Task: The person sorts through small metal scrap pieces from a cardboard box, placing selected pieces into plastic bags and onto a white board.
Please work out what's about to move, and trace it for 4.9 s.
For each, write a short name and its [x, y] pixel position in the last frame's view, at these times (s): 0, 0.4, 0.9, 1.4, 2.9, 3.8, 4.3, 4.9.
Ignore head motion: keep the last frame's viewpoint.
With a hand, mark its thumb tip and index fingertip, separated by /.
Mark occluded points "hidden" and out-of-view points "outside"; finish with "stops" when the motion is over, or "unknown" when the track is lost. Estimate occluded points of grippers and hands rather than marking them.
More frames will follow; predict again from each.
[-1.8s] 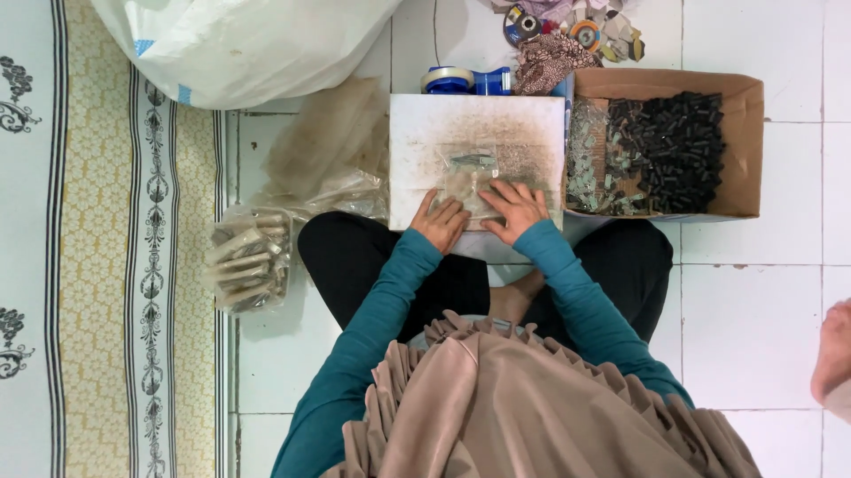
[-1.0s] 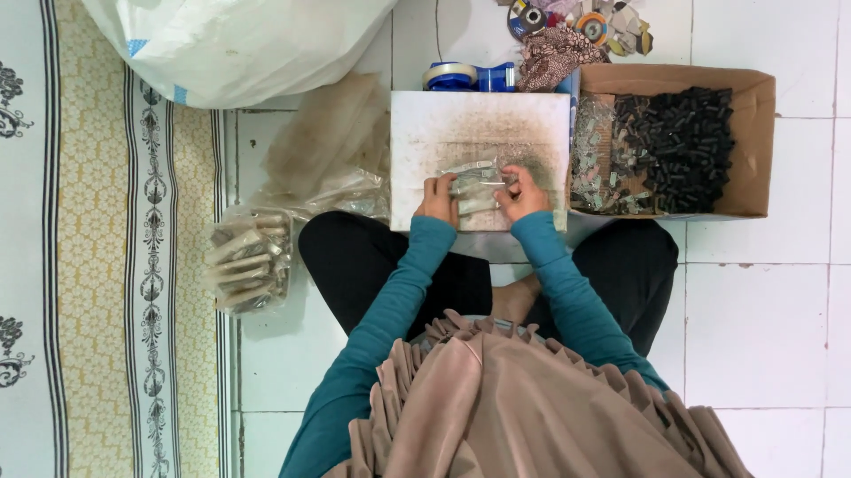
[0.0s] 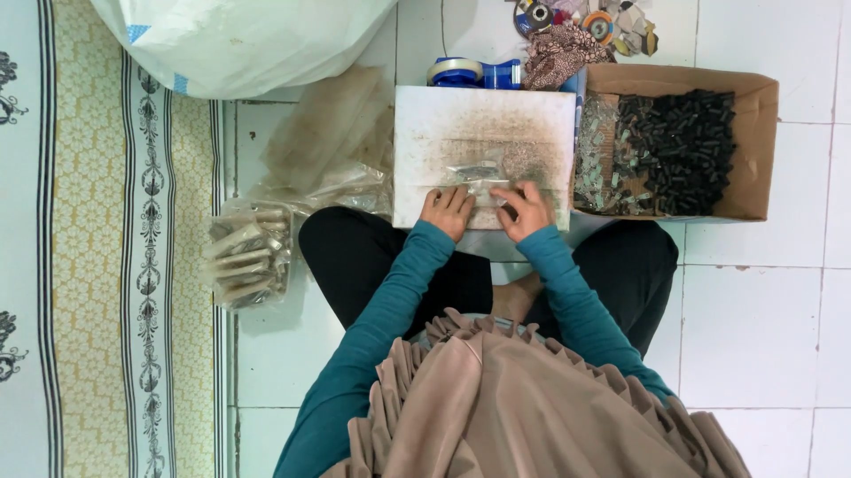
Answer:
left hand: [471, 201]/[474, 197] [464, 207]/[465, 202] [454, 198]/[450, 199] [462, 203]/[463, 196] [459, 190]/[454, 190] [474, 181]/[466, 178] stops
right hand: [501, 206]/[492, 190] [498, 203]/[499, 199] [497, 194]/[507, 192] [498, 201]/[497, 191] [486, 198]/[497, 183] [485, 175]/[497, 174] [498, 137]/[505, 141] [506, 74]/[507, 76]

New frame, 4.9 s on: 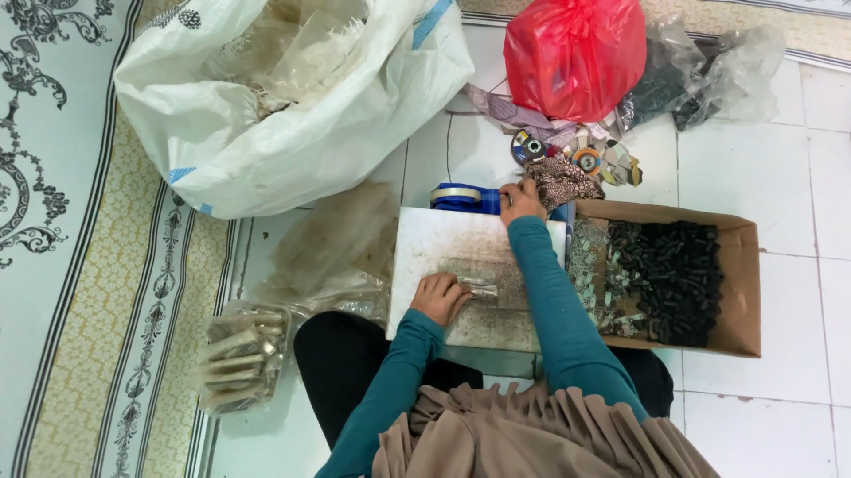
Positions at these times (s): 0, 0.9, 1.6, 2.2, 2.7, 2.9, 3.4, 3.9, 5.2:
small clear plastic bag of metal pieces: [473, 288] [472, 286] [473, 286] [476, 288] [472, 292] [472, 294] [474, 294] [471, 285] [278, 372]
strip of clear tape: hidden hidden [517, 193] [508, 257] [478, 286] [478, 287] hidden hidden hidden
left hand: [470, 292]/[458, 294] [467, 290]/[454, 292] [470, 289]/[455, 292] [471, 290]/[459, 289] [472, 292]/[461, 291] [471, 293]/[462, 292] [465, 299]/[471, 288] [453, 285]/[453, 267] [265, 362]/[260, 349]
right hand: [502, 194]/[503, 196] [512, 192]/[512, 190] [517, 190]/[518, 191] [514, 259]/[515, 250] [481, 292]/[484, 283] [480, 292]/[483, 281] [483, 286]/[490, 275] [491, 282]/[501, 273] [305, 387]/[289, 390]

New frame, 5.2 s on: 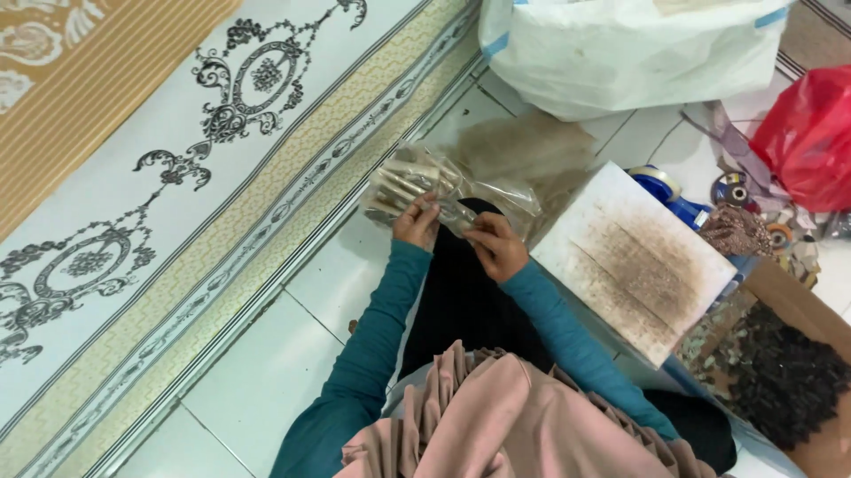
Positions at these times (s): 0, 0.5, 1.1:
small clear plastic bag of metal pieces: [452, 215] [411, 188] hidden
left hand: [441, 202]/[438, 191] [402, 182]/[395, 161] [587, 233]/[596, 207]
right hand: [473, 239]/[464, 231] [430, 217]/[419, 199] [618, 245]/[621, 229]

